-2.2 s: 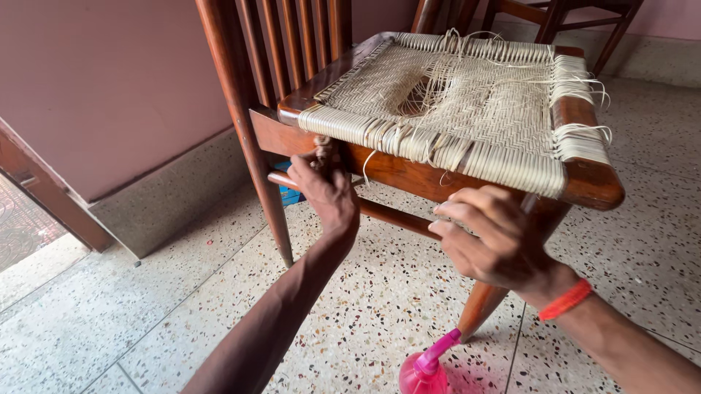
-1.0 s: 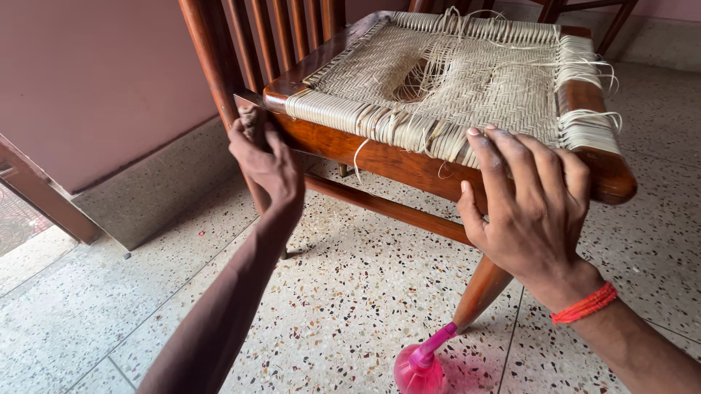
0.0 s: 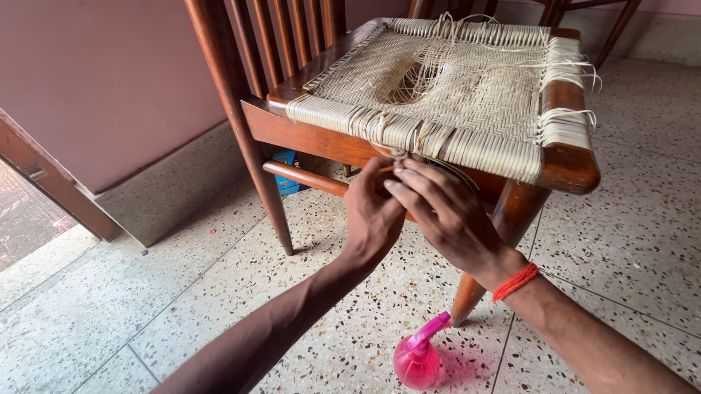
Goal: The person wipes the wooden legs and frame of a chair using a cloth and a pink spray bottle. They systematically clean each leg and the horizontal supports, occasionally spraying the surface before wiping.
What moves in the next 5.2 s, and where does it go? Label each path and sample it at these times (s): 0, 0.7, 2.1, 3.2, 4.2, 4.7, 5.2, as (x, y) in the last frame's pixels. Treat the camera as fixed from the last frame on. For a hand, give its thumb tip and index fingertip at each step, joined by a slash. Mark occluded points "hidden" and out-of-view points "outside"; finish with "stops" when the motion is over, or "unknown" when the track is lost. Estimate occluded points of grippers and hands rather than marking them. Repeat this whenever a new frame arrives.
small brown cloth: (396, 164) (453, 210) hidden (355, 194) hidden hidden hidden
left hand: (410, 182)/(403, 166) (324, 279)/(327, 271) (282, 203)/(280, 170) (285, 201)/(284, 167) (288, 204)/(285, 163) (290, 214)/(294, 167) (320, 213)/(332, 178)
right hand: (414, 201)/(393, 182) (427, 226)/(424, 210) (339, 204)/(350, 182) (349, 209)/(347, 186) (348, 198)/(326, 175) (401, 224)/(383, 196) (381, 216)/(365, 194)

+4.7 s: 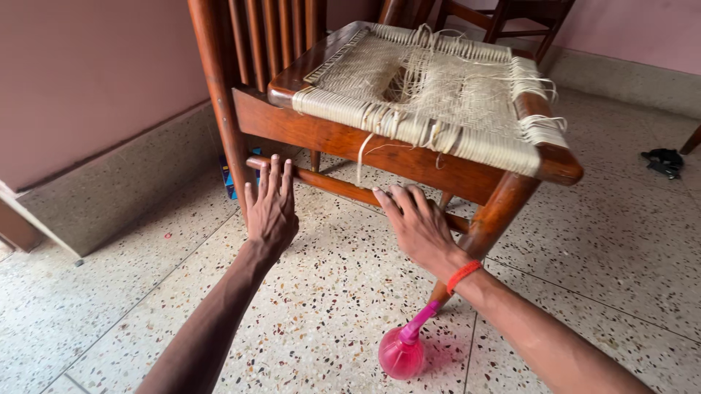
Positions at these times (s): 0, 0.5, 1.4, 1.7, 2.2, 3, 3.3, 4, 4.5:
wooden chair with woven seat: (400, 126) (400, 126) (388, 140) (391, 151) (387, 155) (367, 152) (329, 177) (322, 208) (269, 210)
left hand: (281, 208)/(287, 159) (315, 206)/(329, 171) (330, 192)/(325, 194) (330, 202)/(321, 204) (321, 203)/(303, 193) (282, 235)/(249, 234) (239, 289)/(199, 289) (203, 347)/(177, 368) (170, 335)/(148, 369)
right hand: (398, 215)/(382, 188) (378, 208)/(364, 187) (392, 225)/(407, 203) (390, 215)/(410, 220) (404, 209)/(415, 224) (392, 213)/(402, 230) (351, 232)/(360, 236) (202, 330)/(243, 335) (170, 338)/(201, 329)

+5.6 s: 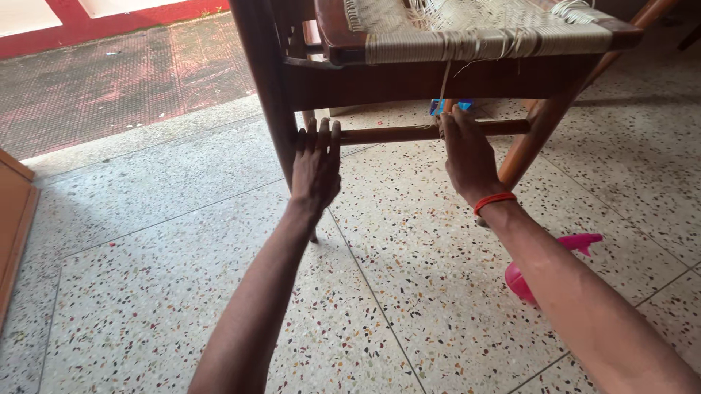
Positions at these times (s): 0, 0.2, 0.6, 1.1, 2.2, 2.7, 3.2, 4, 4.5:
small brown cloth: (444, 126) (427, 120) (366, 128) (419, 126) (479, 129) (479, 128) (378, 120) (375, 124) (385, 128)
left hand: (322, 164)/(334, 120) (330, 171)/(332, 120) (328, 170)/(330, 121) (314, 160)/(317, 126) (350, 151)/(374, 115) (364, 164)/(386, 120) (351, 152)/(366, 115) (356, 158)/(360, 144) (353, 155)/(360, 130)
right hand: (457, 142)/(447, 114) (432, 142)/(424, 112) (384, 150)/(363, 122) (421, 138)/(421, 119) (484, 139)/(485, 129) (477, 141)/(475, 126) (389, 134)/(379, 119) (384, 147)/(376, 117) (368, 143)/(390, 137)

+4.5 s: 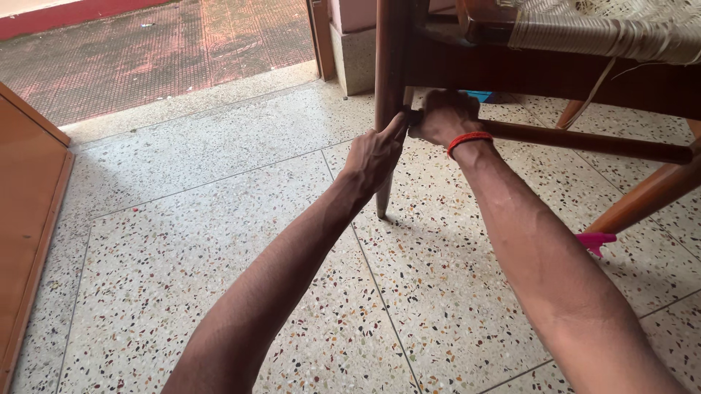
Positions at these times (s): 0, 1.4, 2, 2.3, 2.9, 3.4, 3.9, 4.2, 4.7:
small brown cloth: (429, 113) (480, 113) (470, 111) (464, 110) (454, 108) (440, 101) (426, 94) (411, 86) (388, 74)
left hand: (392, 140)/(402, 114) (433, 128)/(435, 110) (430, 134)/(436, 113) (434, 132)/(446, 94) (415, 152)/(435, 110) (393, 157)/(405, 139) (395, 129)/(387, 120) (393, 135)/(387, 120) (390, 139)/(384, 120)
right hand: (409, 128)/(433, 123) (465, 128)/(480, 106) (527, 110)/(528, 117) (508, 90)/(506, 114) (465, 121)/(453, 97) (519, 102)/(524, 119) (410, 114)/(425, 90) (424, 146)/(412, 122) (394, 82)/(390, 59)

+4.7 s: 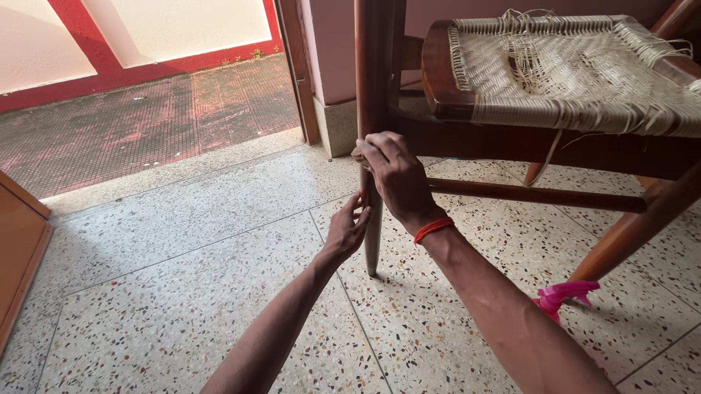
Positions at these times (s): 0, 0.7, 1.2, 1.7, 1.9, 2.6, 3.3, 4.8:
small brown cloth: (363, 156) (403, 169) (397, 175) (456, 181) (520, 186) (548, 183) (532, 189) (523, 200)
pink spray bottle: (548, 305) (548, 305) (548, 305) (548, 305) (548, 305) (548, 305) (548, 305) (474, 252)
left hand: (370, 209)/(364, 191) (378, 191)/(366, 178) (376, 180)/(370, 175) (380, 185)/(351, 166) (381, 184)/(347, 155) (371, 177)/(353, 148) (441, 244)/(443, 230) (448, 217)/(451, 197)
right hand: (369, 163)/(363, 144) (406, 169)/(420, 180) (395, 169)/(401, 167) (455, 187)/(467, 176) (519, 193)/(534, 182) (551, 198)/(557, 189) (543, 201)/(549, 180) (547, 214)/(525, 184)

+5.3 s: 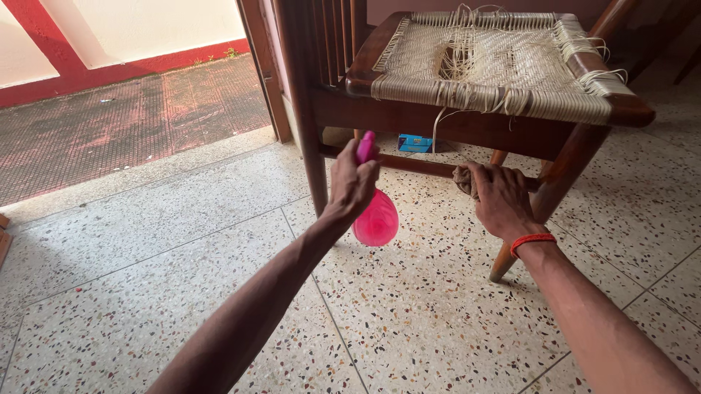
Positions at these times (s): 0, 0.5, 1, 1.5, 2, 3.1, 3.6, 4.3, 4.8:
small brown cloth: (466, 178) (477, 179) (475, 170) (539, 141) (459, 134) (343, 117) (421, 131) (561, 145) (587, 168)
pink spray bottle: (373, 208) (437, 246) (322, 263) (283, 281) (282, 284) (275, 288) (275, 279) stops
left hand: (369, 161)/(371, 158) (464, 184)/(455, 180) (325, 216)/(328, 216) (285, 243)/(290, 234) (295, 247)/(292, 248) (283, 249)/(278, 249) (305, 223)/(284, 215) (414, 218)/(406, 197) (405, 226)/(399, 206)
right hand: (486, 196)/(468, 163) (479, 191)/(473, 168) (487, 177)/(495, 146) (530, 143)/(548, 145) (446, 137)/(467, 124) (341, 140)/(344, 108) (437, 151)/(434, 126) (565, 166)/(582, 136) (590, 182)/(612, 171)

